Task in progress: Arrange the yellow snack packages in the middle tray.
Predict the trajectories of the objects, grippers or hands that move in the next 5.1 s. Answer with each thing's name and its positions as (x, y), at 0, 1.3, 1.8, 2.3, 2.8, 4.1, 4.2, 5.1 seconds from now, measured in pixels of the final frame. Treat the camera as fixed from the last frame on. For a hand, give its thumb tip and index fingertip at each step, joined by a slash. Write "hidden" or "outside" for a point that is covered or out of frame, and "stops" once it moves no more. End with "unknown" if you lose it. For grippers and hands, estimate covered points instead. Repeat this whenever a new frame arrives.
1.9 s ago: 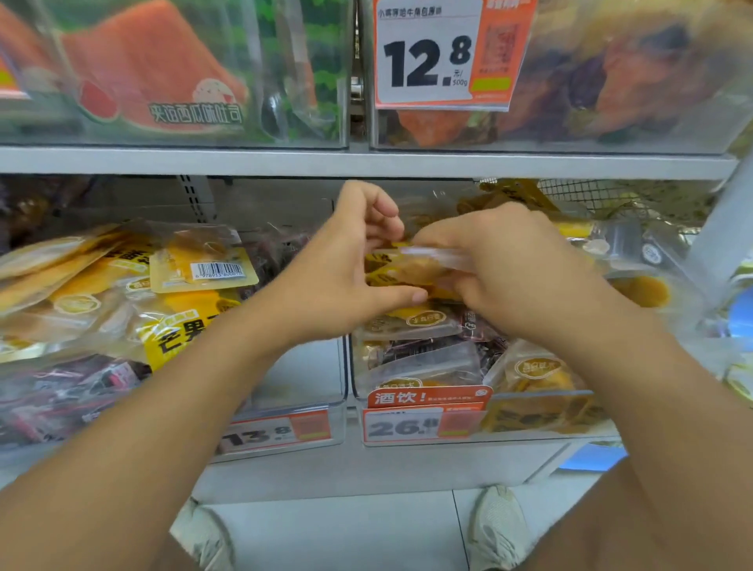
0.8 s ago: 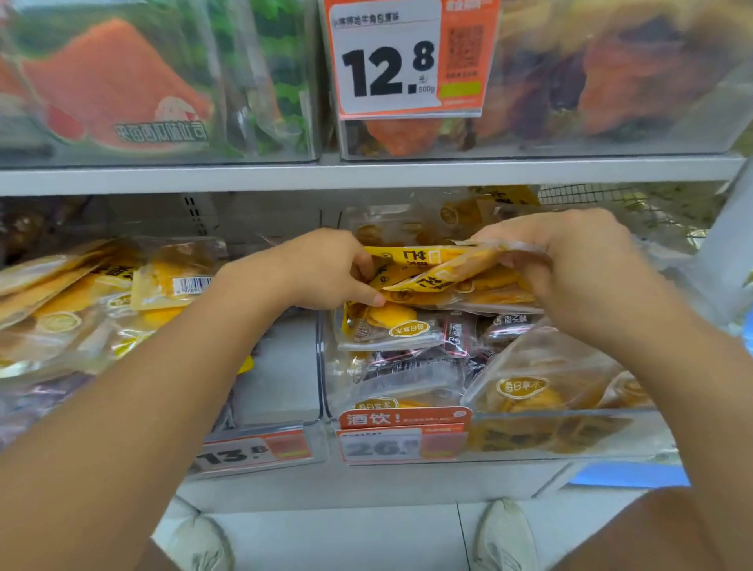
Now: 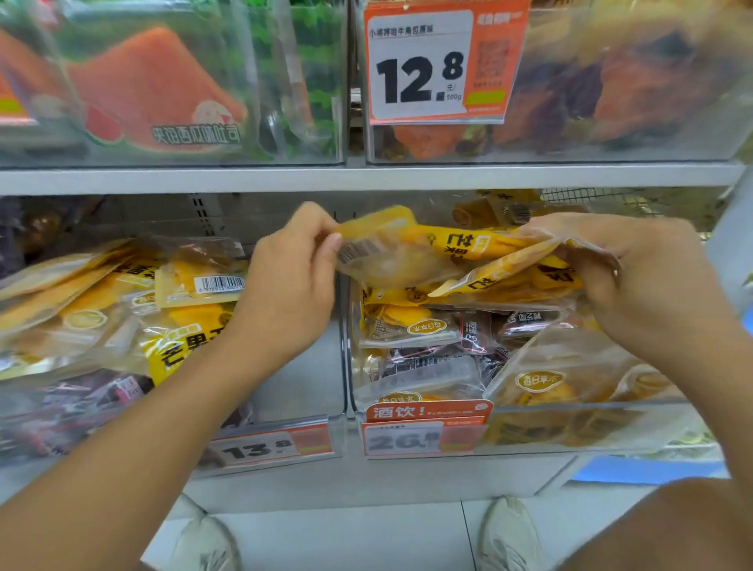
bunch of yellow dried mango packets: (500, 271) (436, 322) (429, 316) (444, 294) (444, 282) (437, 319) (436, 322) (436, 311)
yellow and clear dried mango packet: (394, 251) (332, 242) (418, 268) (442, 251) hidden hidden hidden hidden
left hand: (331, 232)/(332, 244) (278, 242)/(286, 237) (370, 276)/(385, 244) (470, 362)/(433, 253) (426, 311)/(426, 265) (407, 353)/(413, 304) (414, 360)/(407, 313) (423, 341)/(407, 273)
right hand: (572, 242)/(520, 225) (523, 337)/(453, 299) (488, 316)/(458, 283) (491, 254)/(470, 256) (486, 278)/(478, 260) (475, 263)/(466, 255) (460, 300)/(446, 270) (520, 360)/(482, 287)

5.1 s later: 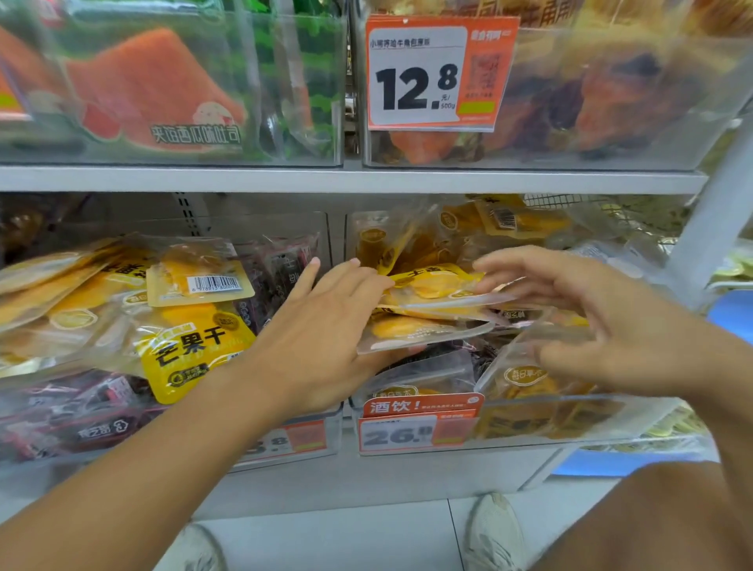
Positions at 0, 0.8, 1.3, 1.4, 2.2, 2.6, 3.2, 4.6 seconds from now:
bunch of yellow dried mango packets: (429, 308) (433, 284) (426, 289) (427, 280) (412, 304) (416, 307) (406, 282) (390, 261)
left hand: (418, 338)/(401, 273) (434, 298)/(433, 280) (434, 315)/(433, 274) (428, 299)/(427, 259) (385, 329)/(405, 311) (381, 322)/(394, 311) (372, 275)/(395, 259) (381, 246)/(385, 234)
right hand: (510, 355)/(473, 286) (496, 290)/(443, 232) (450, 266)/(434, 251) (438, 308)/(435, 228) (442, 266)/(400, 232) (447, 264)/(421, 255) (423, 315)/(421, 249) (402, 300)/(400, 289)

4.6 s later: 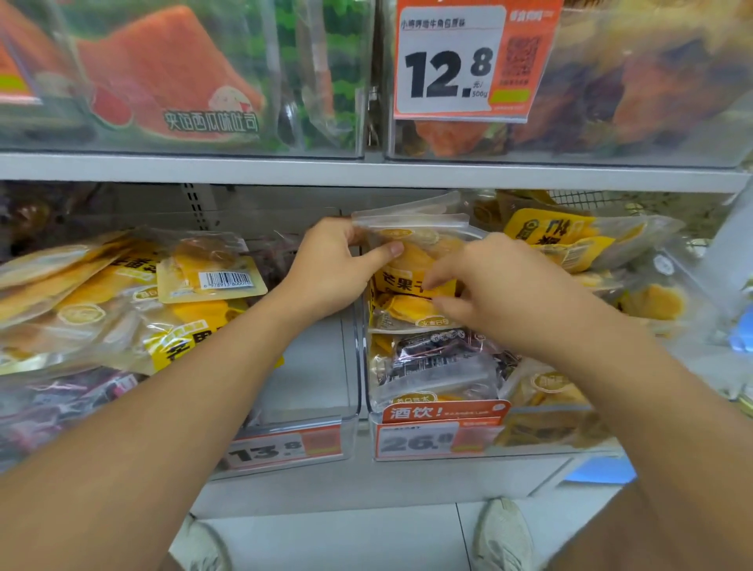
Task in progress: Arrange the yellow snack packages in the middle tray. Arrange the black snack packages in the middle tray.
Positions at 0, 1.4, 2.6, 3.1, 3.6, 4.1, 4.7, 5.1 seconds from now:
bunch of yellow dried mango packets: (414, 259) (423, 261) (422, 224) (433, 230) stops
black dried bayberry packet: hidden (415, 329) (422, 266) (431, 270) (427, 295) (424, 294) (427, 295) (423, 276)
black dried bayberry packet: (426, 359) (426, 359) (426, 359) (426, 359) (426, 359) (426, 359) (439, 357) (437, 343)
left hand: (400, 243)/(403, 231) (429, 276)/(418, 216) (419, 326)/(427, 221) (411, 301)/(414, 226) (421, 334)/(407, 244) (414, 328)/(395, 276) (420, 330)/(402, 281) (428, 320)/(397, 273)
right hand: (422, 301)/(419, 288) (410, 371)/(430, 321) (428, 289)/(429, 245) (417, 310)/(424, 236) (465, 370)/(470, 356) (476, 364)/(492, 323) (452, 328)/(491, 327) (454, 349)/(481, 330)

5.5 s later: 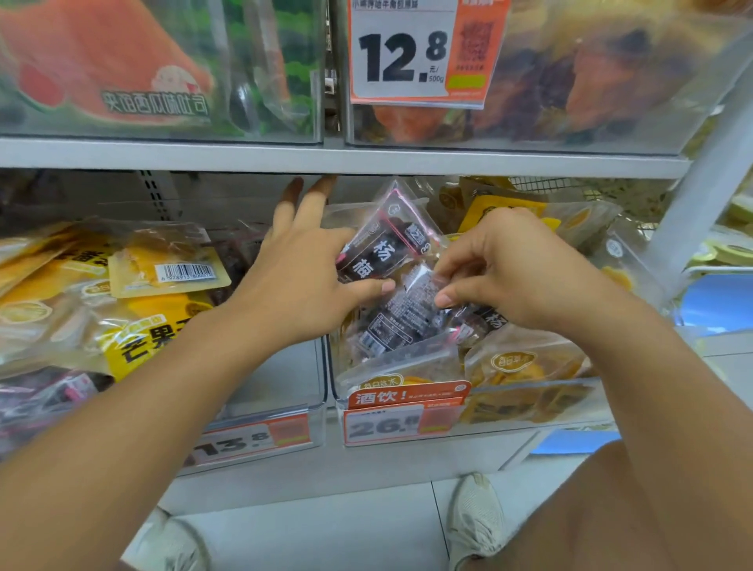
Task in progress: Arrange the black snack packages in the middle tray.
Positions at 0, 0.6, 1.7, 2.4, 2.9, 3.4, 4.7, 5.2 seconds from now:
black dried bayberry packet: (382, 245) (364, 222) (106, 210) (22, 210) (78, 208) (120, 219) (52, 230) (211, 284)
black dried bayberry packet: (400, 312) (414, 257) (197, 240) (101, 242) (115, 241) (138, 250) (233, 299) (172, 263)
black dried bayberry packet: (480, 320) (479, 291) (298, 323) (231, 363) (215, 266) (264, 292) (160, 259) hidden
left hand: (397, 279)/(374, 259) (380, 243)/(365, 214) (182, 204)/(186, 197) (128, 245)/(54, 190) (154, 264)/(91, 178) (151, 275)/(114, 183) (145, 292)/(118, 201) (208, 349)/(233, 248)
right hand: (432, 303)/(437, 289) (446, 254)/(452, 225) (281, 248)/(299, 230) (148, 348)/(274, 298) (244, 290)/(236, 245) (252, 286)/(272, 267) (274, 249)/(267, 242) (150, 174)/(235, 234)

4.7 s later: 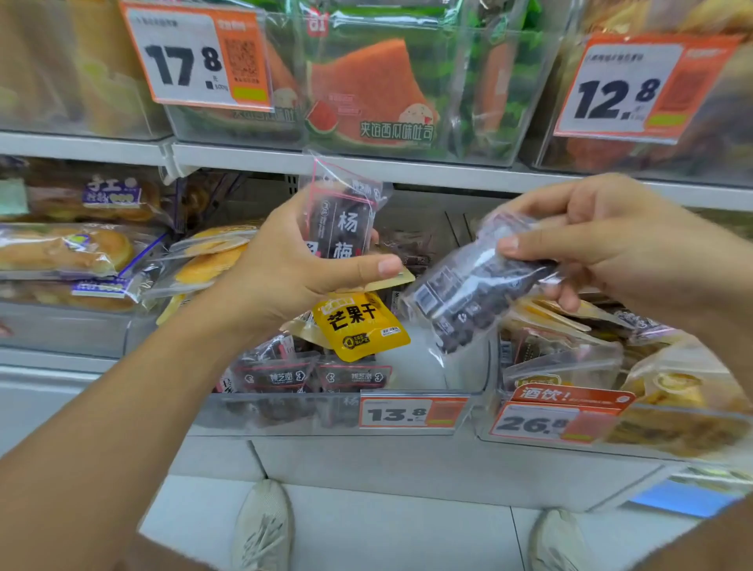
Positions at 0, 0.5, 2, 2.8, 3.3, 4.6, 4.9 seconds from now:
black dried bayberry packet: (341, 221) (428, 275) (422, 313) (418, 309) (416, 309) hidden hidden
black dried bayberry packet: (476, 286) (412, 254) (419, 295) (418, 295) (416, 292) hidden hidden
left hand: (405, 273)/(373, 203) (429, 325)/(437, 248) (357, 322)/(363, 276) (387, 319)/(385, 266) (381, 322)/(380, 266) (551, 328)/(547, 311) (561, 382)/(524, 279)
right hand: (495, 251)/(482, 245) (435, 186)/(462, 236) (414, 327)/(419, 279) (399, 298)/(424, 278) (411, 289)/(426, 265) (557, 349)/(554, 324) (530, 365)/(547, 342)

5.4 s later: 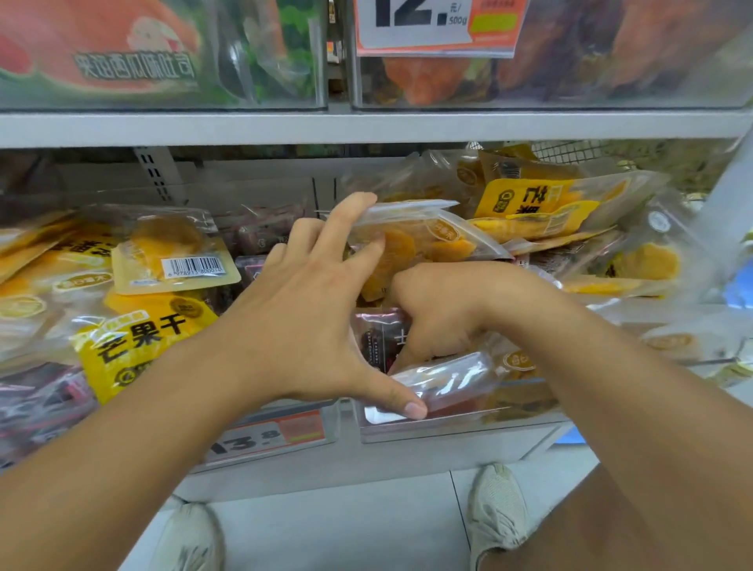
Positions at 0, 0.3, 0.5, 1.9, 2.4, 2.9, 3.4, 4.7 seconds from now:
bunch of yellow dried mango packets: (414, 247) (372, 250) hidden hidden hidden hidden hidden (397, 264)
black dried bayberry packets with pink trim: (382, 339) (445, 262) (433, 192) (287, 261) (243, 263) (253, 281) (203, 269) (267, 365)
black dried bayberry packet: hidden (402, 242) (388, 140) (149, 207) (155, 252) (168, 202) (112, 230) (248, 332)
left hand: (433, 424)/(389, 254) (413, 389)/(405, 274) (410, 295)/(403, 249) (85, 230)/(103, 168) (155, 236)/(149, 202) (255, 263)/(131, 161) (213, 275)/(181, 202) (189, 372)/(221, 297)
right hand: (381, 376)/(411, 344) (433, 290)/(418, 244) (439, 209)/(413, 177) (344, 227)/(307, 236) (266, 246)/(233, 248) (267, 224)/(255, 242) (250, 237)/(222, 287) (271, 370)/(256, 304)

